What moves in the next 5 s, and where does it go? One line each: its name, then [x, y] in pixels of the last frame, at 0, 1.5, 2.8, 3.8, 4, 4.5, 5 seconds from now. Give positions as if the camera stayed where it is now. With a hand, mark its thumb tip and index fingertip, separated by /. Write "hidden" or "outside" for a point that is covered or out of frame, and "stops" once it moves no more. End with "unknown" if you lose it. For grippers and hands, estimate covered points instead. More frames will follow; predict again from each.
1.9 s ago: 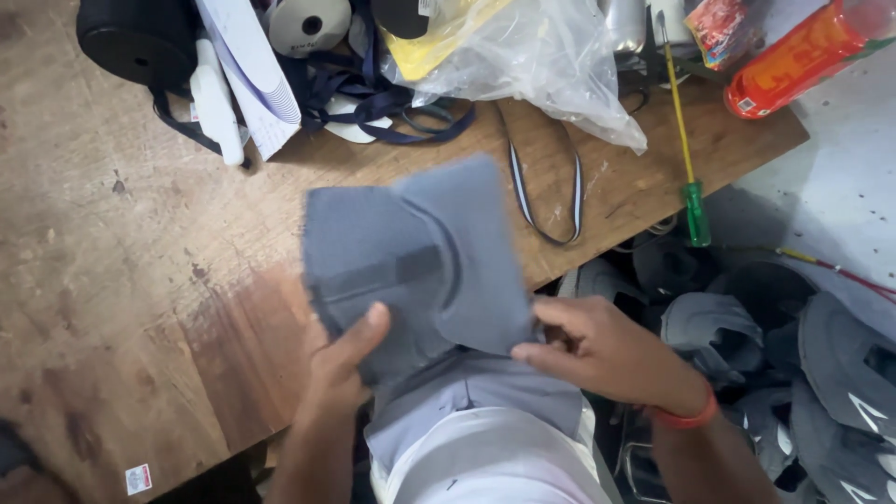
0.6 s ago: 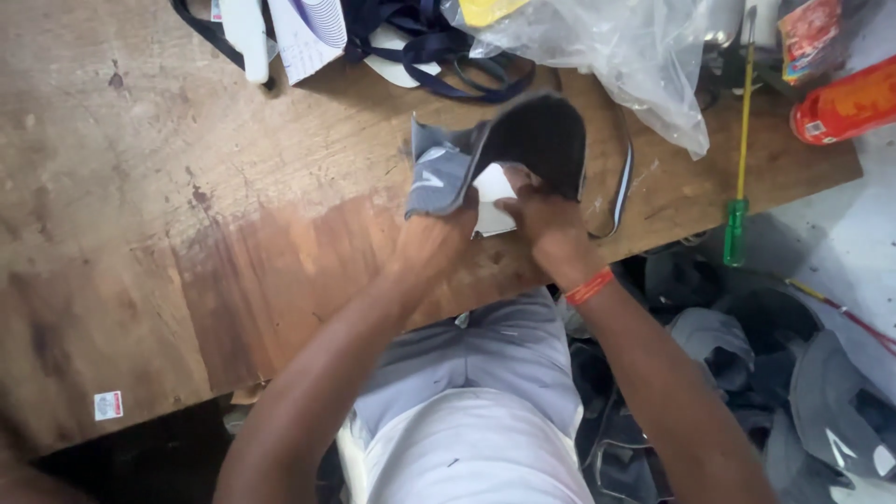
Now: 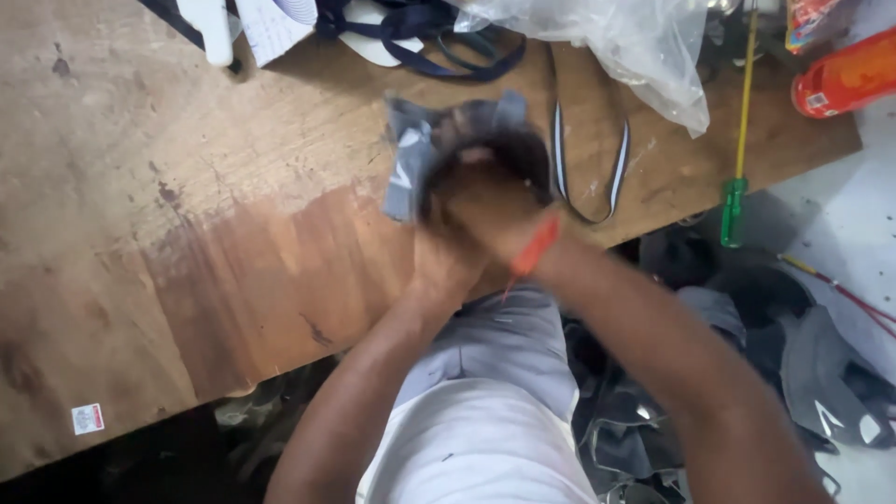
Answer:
grey fabric shoe upper: [465, 147] [460, 180] [463, 183] [456, 185] [457, 181] [453, 181] [470, 205]
left hand: [489, 223]/[479, 188] [468, 215]/[469, 175] [453, 223]/[476, 194] [453, 197]/[455, 175] [457, 187]/[450, 172] [441, 206]/[454, 182] [460, 217]/[476, 181]
right hand: [464, 191]/[468, 175] [484, 188]/[476, 153] [486, 235]/[479, 180] [486, 228]/[468, 191] [482, 248]/[476, 192] [482, 228]/[462, 180] [498, 217]/[469, 179]

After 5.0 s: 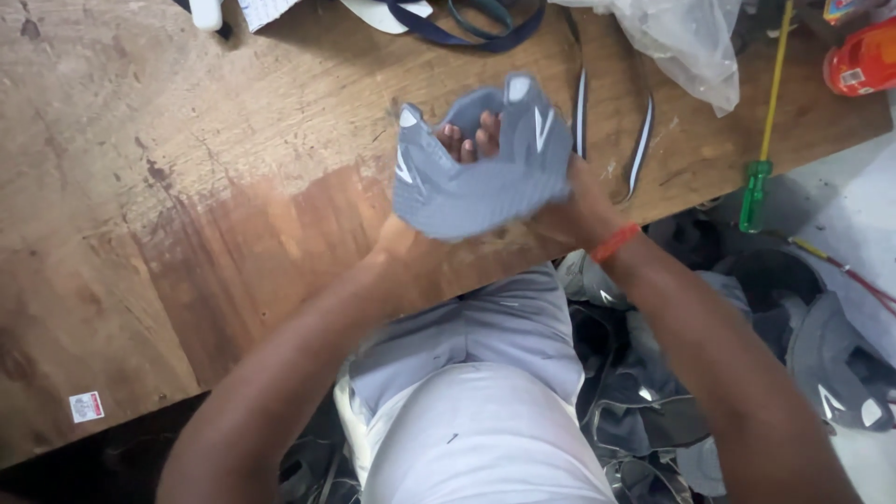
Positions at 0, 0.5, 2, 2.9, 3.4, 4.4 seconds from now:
grey fabric shoe upper: [479, 171] [483, 142] [421, 146] [449, 154] [447, 159] [406, 165]
left hand: [467, 185]/[486, 144] [479, 193]/[485, 168] [430, 172]/[446, 124] [468, 132]/[464, 103] [445, 166]/[455, 126] [467, 217]/[477, 174]
right hand: [508, 184]/[478, 142] [503, 187]/[487, 155] [480, 185]/[471, 158] [496, 188]/[494, 171] [470, 226]/[474, 174] [455, 136]/[425, 98]

